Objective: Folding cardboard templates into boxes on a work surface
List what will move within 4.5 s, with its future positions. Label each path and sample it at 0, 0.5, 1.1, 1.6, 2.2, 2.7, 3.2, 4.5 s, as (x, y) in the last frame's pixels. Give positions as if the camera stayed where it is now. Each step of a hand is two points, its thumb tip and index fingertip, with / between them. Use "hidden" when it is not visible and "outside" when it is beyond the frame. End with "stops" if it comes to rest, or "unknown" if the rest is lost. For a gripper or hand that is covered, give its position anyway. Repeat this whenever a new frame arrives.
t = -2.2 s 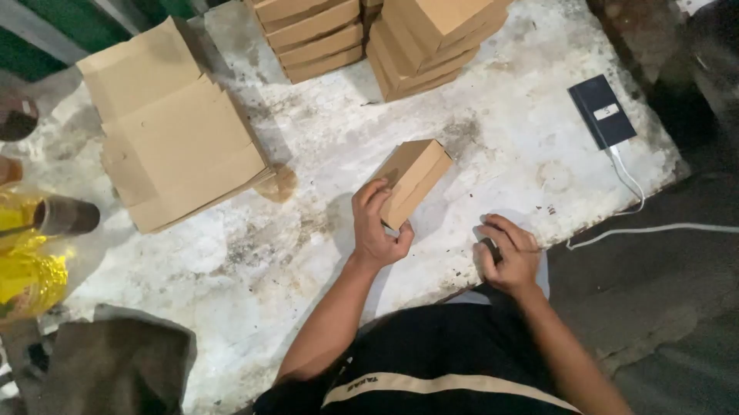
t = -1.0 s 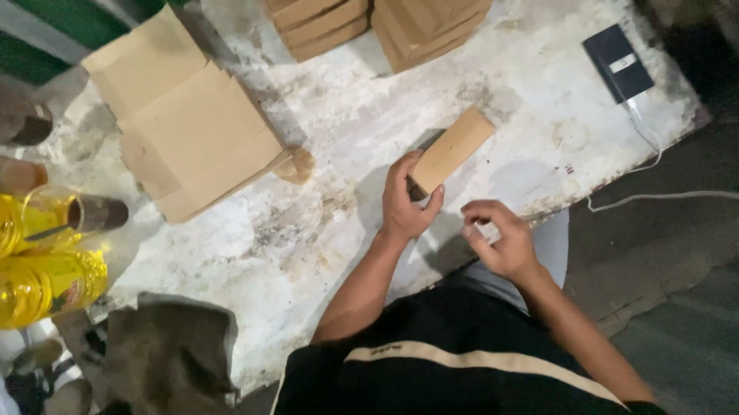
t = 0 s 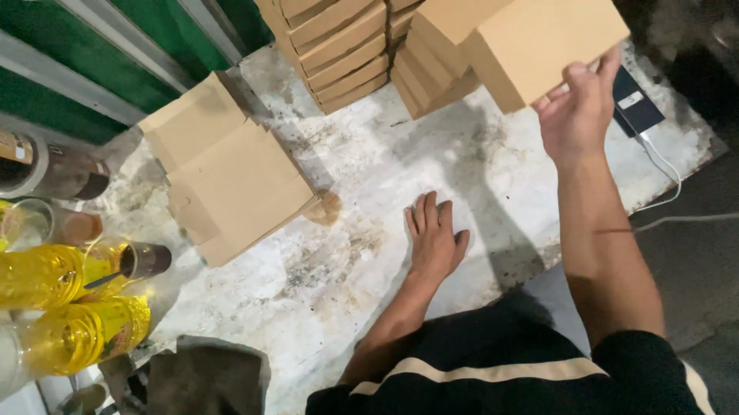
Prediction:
folded brown cardboard box: (545, 48) (497, 20) (458, 19) (483, 16) hidden hidden hidden hidden
brown cardboard box template: (227, 173) (227, 173) (227, 173) (227, 173) (231, 179) (227, 173) (240, 169) (524, 156)
left hand: (465, 231)/(448, 206) (463, 235)/(452, 205) (463, 232)/(448, 206) (431, 205)/(420, 188) (310, 205)/(299, 199) (290, 205)/(290, 204) (232, 243)/(240, 243) (530, 230)/(525, 221)
right hand: (567, 69)/(593, 30) (547, 9)/outside (515, 11)/outside (487, 97)/(532, 68) (490, 217)/(492, 197) (499, 221)/(497, 210) (506, 221)/(498, 213) (533, 233)/(554, 208)

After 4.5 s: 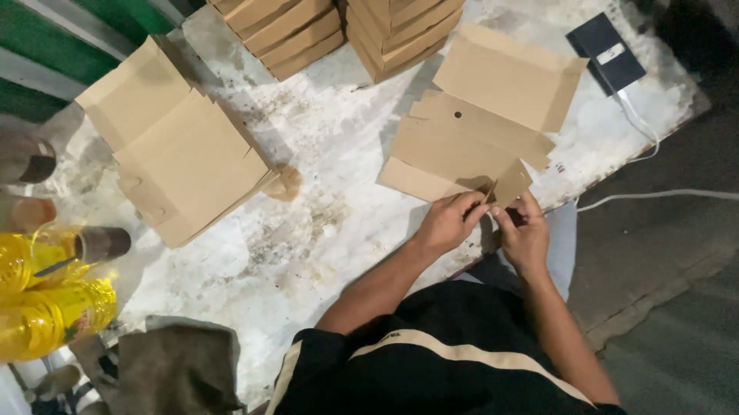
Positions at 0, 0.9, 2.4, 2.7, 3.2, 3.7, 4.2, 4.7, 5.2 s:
brown cardboard box template: (483, 124) (464, 125) (498, 130) (512, 126) (493, 128) (487, 130) (486, 129) (475, 130) (467, 143)
left hand: (488, 204)/(484, 194) (475, 205)/(479, 191) (446, 177)/(449, 177) (452, 182)/(449, 171) (464, 194)/(458, 180) (462, 195)/(459, 181) (464, 195)/(469, 192) (468, 202)/(463, 201) (421, 181)/(416, 176)
right hand: (494, 206)/(515, 179) (490, 214)/(496, 205) (452, 223)/(463, 203) (477, 201)/(485, 204) (478, 204)/(477, 200) (471, 205)/(471, 196) (472, 204)/(479, 189) (467, 208)/(462, 195) (519, 201)/(538, 177)

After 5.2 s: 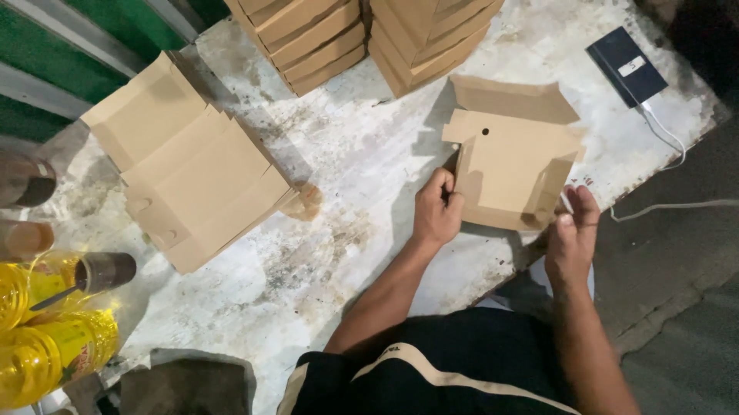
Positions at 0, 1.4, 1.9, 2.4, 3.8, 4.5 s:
brown cardboard box template: (513, 156) (488, 167) (492, 170) (497, 176) (556, 191) (541, 187)
left hand: (454, 195)/(449, 191) (507, 217)/(516, 217) (504, 223)/(514, 222) (516, 233)/(518, 229) (487, 217)/(465, 199) (497, 227)/(476, 204)
right hand: (562, 214)/(580, 190) (518, 220)/(516, 229) (517, 216)/(520, 225) (515, 218)/(516, 218) (555, 218)/(548, 227) (507, 248)/(520, 237)

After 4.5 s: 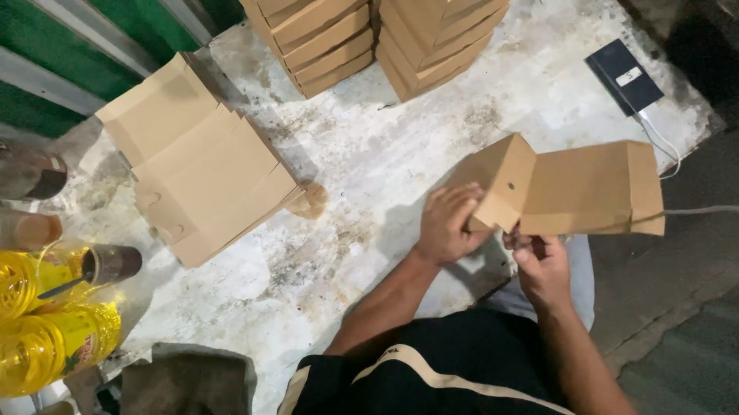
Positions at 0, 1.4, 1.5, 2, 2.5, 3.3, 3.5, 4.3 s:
brown cardboard box template: (543, 188) (572, 225) (572, 226) (579, 230) (549, 228) (539, 205) (540, 205) (506, 189)
left hand: (500, 226)/(480, 203) (516, 224)/(514, 224) (510, 218)/(508, 224) (520, 229)/(515, 224) (525, 243)/(539, 229) (483, 191)/(494, 197) (462, 185)/(491, 201) (503, 218)/(497, 203)
right hand: (509, 248)/(522, 237) (525, 233)/(528, 235) (530, 232)/(530, 235) (561, 242)/(560, 245) (572, 219)/(576, 222) (613, 216)/(579, 205) (601, 217)/(582, 208) (547, 221)/(579, 221)

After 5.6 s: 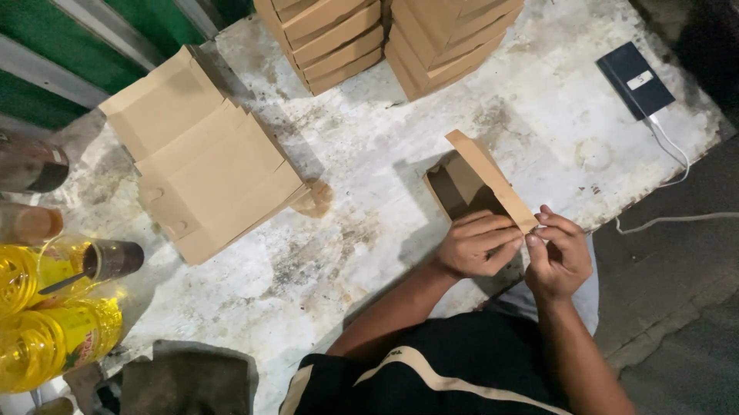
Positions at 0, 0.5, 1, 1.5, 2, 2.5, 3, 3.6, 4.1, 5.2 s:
brown cardboard box template: (479, 188) (474, 188) (480, 188) (479, 193) (502, 215) (533, 236) (541, 205) stops
left hand: (525, 237)/(527, 236) (518, 225)/(522, 228) (508, 228)/(512, 231) (512, 238)/(516, 227) (478, 198)/(447, 165) (489, 213)/(497, 204) (506, 219)/(519, 223) (516, 233)/(517, 231) (514, 228)/(517, 225) (526, 247)/(531, 237)
right hand: (529, 232)/(536, 231) (526, 235)/(532, 231) (513, 241)/(523, 237) (504, 244)/(514, 241) (580, 234)/(589, 237) (617, 213)/(630, 220) (528, 242)/(531, 230) (526, 235)/(538, 238) (522, 229)/(524, 228) (527, 239)/(527, 233)

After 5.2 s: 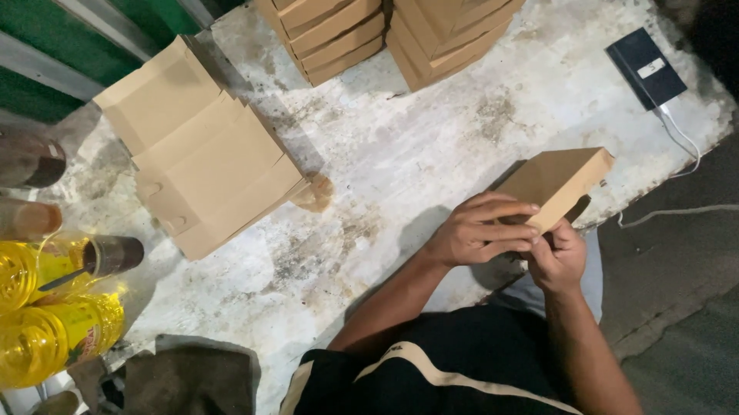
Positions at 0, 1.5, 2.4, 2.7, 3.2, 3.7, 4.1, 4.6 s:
brown cardboard box template: (550, 194) (477, 167) (533, 182) (529, 182) (519, 173) (506, 177) (513, 195) (597, 72)
left hand: (533, 244)/(539, 234) (389, 166)/(403, 152) (488, 194)/(500, 172) (494, 201)/(504, 184) (508, 212)/(511, 195) (518, 244)/(500, 190) (535, 281)/(524, 233) (510, 219)/(500, 195)
right hand: (534, 234)/(533, 228) (564, 215)/(588, 191) (506, 239)/(564, 187) (504, 231)/(534, 202) (500, 220)/(513, 207) (507, 234)/(518, 206) (513, 203)/(541, 197) (599, 123)/(615, 93)

